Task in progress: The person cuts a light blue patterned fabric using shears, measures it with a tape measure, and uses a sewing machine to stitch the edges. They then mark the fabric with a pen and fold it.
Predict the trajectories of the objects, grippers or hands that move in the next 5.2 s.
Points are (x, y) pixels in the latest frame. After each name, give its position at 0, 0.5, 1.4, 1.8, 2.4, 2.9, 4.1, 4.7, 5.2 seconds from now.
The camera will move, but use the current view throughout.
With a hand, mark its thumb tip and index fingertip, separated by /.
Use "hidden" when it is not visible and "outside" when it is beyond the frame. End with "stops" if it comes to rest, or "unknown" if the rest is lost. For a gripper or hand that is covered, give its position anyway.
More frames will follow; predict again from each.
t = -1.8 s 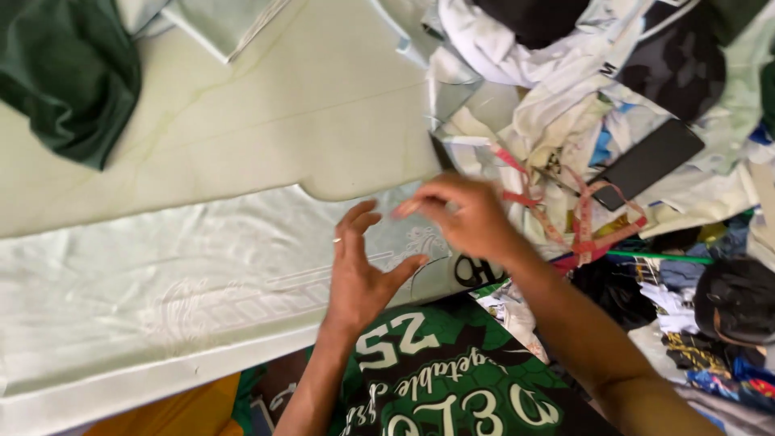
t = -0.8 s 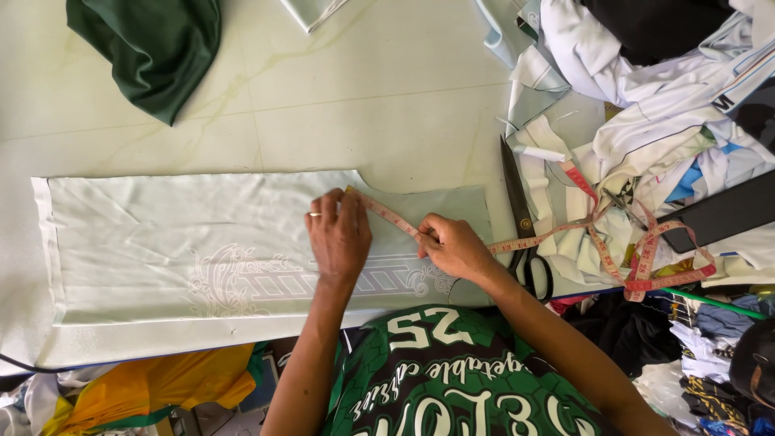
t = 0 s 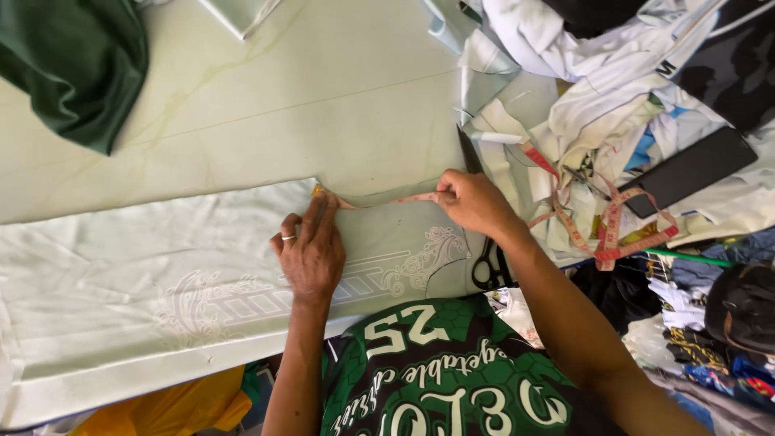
light blue patterned fabric: (218, 276) (218, 276) (221, 269) (173, 289) (211, 244) (245, 226) (199, 258) stops
pink tape measure: (563, 216) (567, 217) (553, 174) stops
black tailor shears: (487, 248) (487, 248) (487, 248) (479, 246) (483, 274) (361, 352) (411, 322) (454, 217) (462, 207)
electric rotary fabric cutter: hidden hidden outside outside outside outside outside outside (98, 362)
left hand: (324, 222)/(334, 199) (324, 224)/(334, 198) (384, 250)/(379, 256) (303, 261)/(287, 261) (344, 169)/(344, 174) (175, 283)/(174, 276) outside outside outside
right hand: (440, 198)/(440, 193) (453, 190)/(451, 185) (516, 216)/(523, 211) (479, 267)/(496, 249) (488, 278)/(510, 291) (395, 383)/(414, 371) (408, 363)/(419, 367) (392, 267)/(412, 250) outside/(86, 416)

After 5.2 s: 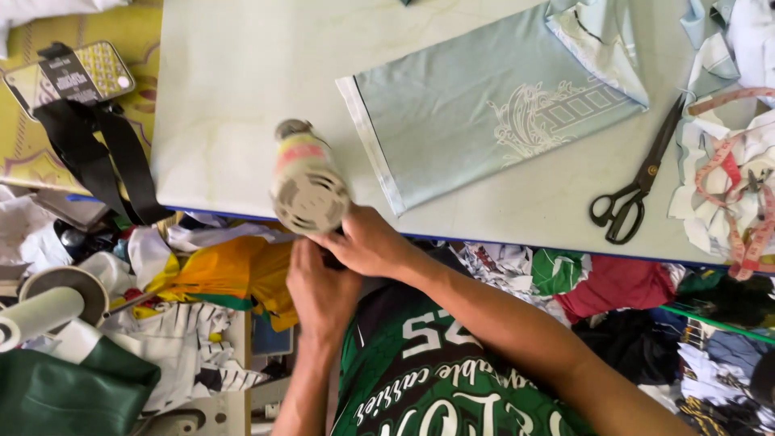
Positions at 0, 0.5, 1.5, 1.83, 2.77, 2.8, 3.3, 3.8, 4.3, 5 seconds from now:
light blue patterned fabric: (496, 103) (496, 103) (473, 104) (475, 104) (484, 89) (486, 89) (509, 85) (497, 98) stops
electric rotary fabric cutter: (309, 182) (468, 283) (459, 257) (454, 248) (413, 154) (412, 151) (397, 92) (381, 72) (331, 67) (177, 47)
pale blue and white fabric strip: hidden hidden hidden hidden hidden hidden (361, 144) (330, 138) (419, 215) (618, 231)
left hand: (348, 248)/(329, 248) (369, 235)/(363, 233) (387, 209)/(397, 208) (386, 208)/(396, 208) (391, 213)/(393, 214) (392, 213)/(393, 214) (395, 215)/(393, 216) (393, 191)/(380, 181) (322, 151)/(312, 123) (178, 83)/(114, 91)
right hand: (307, 238)/(319, 212) (438, 329)/(439, 301) (442, 302)/(456, 270) (436, 291)/(449, 257) (390, 191)/(402, 184) (388, 188)/(401, 184) (380, 141)/(391, 160) (423, 175)/(424, 179) (460, 242)/(460, 239) (586, 254)/(587, 238)

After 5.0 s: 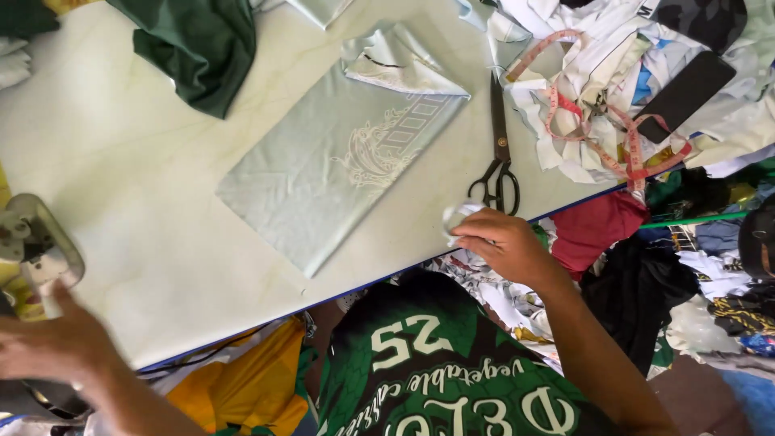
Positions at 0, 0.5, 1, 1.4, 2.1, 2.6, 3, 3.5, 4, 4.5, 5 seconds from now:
light blue patterned fabric: (339, 151) (339, 151) (339, 151) (345, 145) (378, 86) (336, 11) (312, 79) (329, 111) (319, 116) (319, 105) (319, 105)
electric rotary fabric cutter: (30, 254) (50, 230) stops
silver pen: hidden hidden hidden hidden hidden hidden hidden (591, 119) (419, 195) (431, 178) (428, 180)
pale blue and white fabric strip: (458, 220) (445, 207) (456, 190) stops
left hand: (57, 275)/outside (433, 222)/(414, 209) (337, 221)/(323, 215) (281, 253)/(282, 266) (344, 227)/(339, 221) (311, 195)/(310, 180) (340, 213)/(324, 208) (327, 242)/(307, 228) (361, 210)/(357, 200) (384, 188)/(374, 174) (392, 189)/(382, 170)
right hand: (458, 246)/(452, 233) (512, 149)/(507, 145) (451, 174)/(442, 168) (397, 97)/(394, 81) outside outside (585, 133)/(590, 117) (578, 95)/(576, 83) (394, 197)/(386, 191) (404, 178)/(403, 175) (404, 179)/(402, 176)

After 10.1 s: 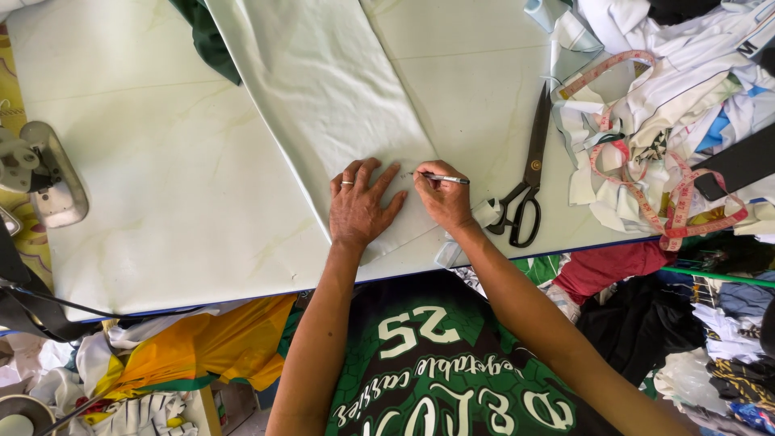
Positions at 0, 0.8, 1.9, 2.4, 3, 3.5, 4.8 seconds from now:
light blue patterned fabric: (333, 103) (333, 103) (333, 95) (327, 150) (306, 92) (330, 150) outside
silver pen: (442, 177) (444, 177) (571, 134) stops
dark green fabric with white border: (206, 41) (206, 41) (206, 41) (206, 41) (206, 41) (206, 41) outside
left hand: (404, 191)/(395, 169) (404, 191)/(395, 169) (283, 100)/(263, 101) (238, 144)/(214, 108) (169, 168)/(173, 160) (208, 54)/(210, 46) outside
right hand: (415, 176)/(415, 176) (417, 177)/(417, 177) (454, 80)/(453, 65) (403, 128)/(402, 88) (459, 125)/(459, 111) (420, 53)/(415, 42) outside

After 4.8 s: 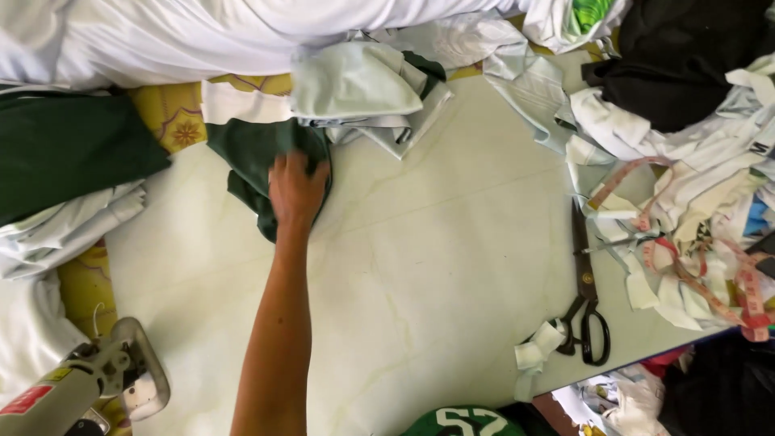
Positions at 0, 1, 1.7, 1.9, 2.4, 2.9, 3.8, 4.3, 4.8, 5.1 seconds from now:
black tailor shears: (586, 285) (651, 237) (661, 246) stops
pale blue and white fabric strip: (535, 351) (609, 305) (626, 298) stops
dark green fabric with white border: (264, 151) (381, 270) (424, 306) (424, 307) (416, 367) (418, 413) (446, 383) (440, 373) (390, 271) (390, 307)
left hand: (323, 165)/(305, 162) (131, 252)/(132, 212) (468, 362)/(444, 354) (450, 357)/(445, 358) (432, 390)/(437, 391) (463, 412)/(446, 408) outside (186, 401)/(184, 365) (28, 420)/(35, 392) (208, 432)/(197, 419)
right hand: (657, 206)/(687, 167) (619, 271)/(628, 247) outside/(688, 435) (471, 412)/(467, 398) (462, 407)/(437, 394) (447, 364)/(444, 368) (673, 259)/(689, 278) (677, 205)/(666, 196) (744, 180)/(730, 168) (626, 281)/(615, 273)

